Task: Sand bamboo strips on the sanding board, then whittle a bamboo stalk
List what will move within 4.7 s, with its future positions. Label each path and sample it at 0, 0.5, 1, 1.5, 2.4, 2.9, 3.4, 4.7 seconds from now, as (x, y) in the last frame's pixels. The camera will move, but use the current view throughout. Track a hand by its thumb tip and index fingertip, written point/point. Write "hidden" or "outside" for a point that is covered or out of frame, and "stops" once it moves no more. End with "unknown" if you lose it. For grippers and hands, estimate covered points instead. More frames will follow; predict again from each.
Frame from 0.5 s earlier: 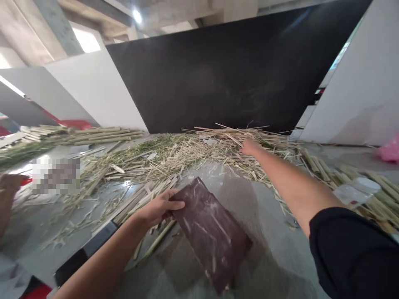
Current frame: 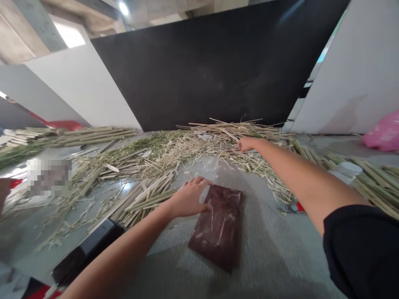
dark brown sanding board: (218, 226) (231, 236) stops
green bamboo stalk: hidden hidden (235, 137) (234, 147) (233, 151) (233, 157) stops
left hand: (213, 209)/(214, 187) (224, 247)/(229, 216) (221, 250)/(228, 215) (221, 249)/(229, 215) (224, 248)/(230, 216) (226, 247)/(231, 215) stops
right hand: (243, 153)/(240, 151) (245, 156)/(244, 151) (244, 147)/(247, 148) (244, 157)/(245, 151) (242, 154)/(239, 148) (233, 149)/(240, 150) (245, 160)/(246, 156) (242, 162)/(245, 161)

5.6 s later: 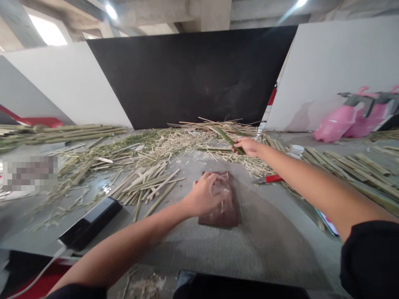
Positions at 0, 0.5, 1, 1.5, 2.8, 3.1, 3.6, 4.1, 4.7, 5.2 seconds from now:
green bamboo stalk: (227, 138) (233, 152) (246, 154) (242, 173) (237, 190) (238, 193) (241, 204) (240, 204) (240, 203) (244, 201)
red utility knife: (272, 179) (272, 179) (272, 179) (272, 179) (262, 185) (267, 177) (261, 192) (260, 187) (259, 191) (259, 180)
right hand: (234, 147)/(232, 148) (245, 157)/(242, 154) (251, 160)/(251, 161) (244, 186)/(246, 185) (256, 179)/(254, 183) (267, 183)/(259, 185) (262, 201)/(253, 189) (262, 197)/(257, 201) (260, 200)/(259, 204) (268, 192)/(271, 199)

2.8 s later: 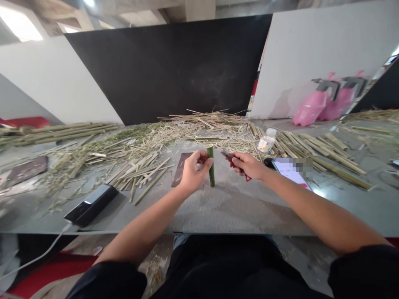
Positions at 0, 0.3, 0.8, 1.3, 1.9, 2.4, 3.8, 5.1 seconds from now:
green bamboo stalk: (211, 167) (211, 168) (210, 175) (211, 175) (210, 174) (210, 170) (212, 172) (226, 181)
red utility knife: (234, 163) (233, 154) (223, 163) (226, 161) (224, 163) (223, 155) (222, 170) (238, 190)
left hand: (211, 159)/(209, 160) (210, 156)/(208, 158) (215, 158)/(211, 162) (213, 158)/(210, 161) (213, 158)/(209, 162) (210, 144)/(213, 142) (207, 156)/(204, 158) (227, 178)/(221, 183)
right hand: (229, 159)/(230, 162) (233, 158)/(229, 162) (224, 170)/(220, 162) (226, 168)/(226, 173) (224, 170)/(225, 175) (229, 163)/(233, 169) (228, 183)/(226, 181) (231, 197)/(225, 188)

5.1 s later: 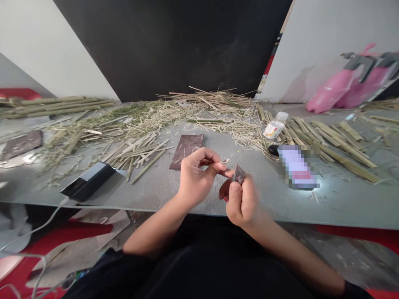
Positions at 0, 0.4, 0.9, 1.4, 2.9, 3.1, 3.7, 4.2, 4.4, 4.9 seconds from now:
green bamboo stalk: (225, 166) (227, 167) (226, 168) (226, 167) (216, 158) (216, 155) (224, 152) (224, 159) (228, 162) (234, 162)
red utility knife: (238, 176) (235, 172) (233, 170) (232, 170) (228, 149) (226, 146) (229, 154) (226, 167) (230, 164) (233, 168)
left hand: (227, 162)/(220, 167) (234, 165)/(223, 168) (234, 164)/(223, 168) (231, 163)/(225, 168) (220, 161)/(235, 153) (222, 156)/(234, 150) (226, 165)/(239, 165) (226, 142)/(228, 143) (232, 141)/(234, 142) (240, 138)/(242, 141)
right hand: (230, 182)/(223, 173) (231, 183)/(223, 172) (230, 183)/(223, 174) (229, 182)/(223, 178) (220, 158)/(221, 165) (219, 153)/(221, 162) (224, 162)/(226, 171) (223, 173)/(220, 177) (227, 170)/(224, 175) (229, 174)/(232, 183)

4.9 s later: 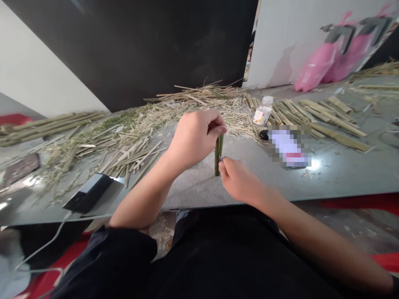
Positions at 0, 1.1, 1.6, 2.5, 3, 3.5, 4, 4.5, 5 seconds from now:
green bamboo stalk: (218, 154) (219, 147) (191, 131) (217, 159) (215, 155) (211, 160) (204, 155) (195, 140) (202, 151)
red utility knife: (222, 159) (225, 171) (206, 149) (223, 137) (224, 134) (224, 132) (225, 130) (220, 126) (216, 123)
left hand: (219, 129)/(222, 133) (220, 128)/(214, 111) (202, 120)/(197, 109) (216, 173)/(219, 140) (216, 143)/(221, 153) (215, 152)/(217, 163) (206, 143)/(209, 153) (197, 137)/(201, 137) (207, 149)/(212, 148)
right hand: (219, 166)/(223, 174) (222, 173)/(225, 176) (208, 154)/(209, 156) (220, 136)/(222, 138) (221, 129)/(225, 134) (224, 136)/(224, 136) (215, 122)/(215, 135) unknown

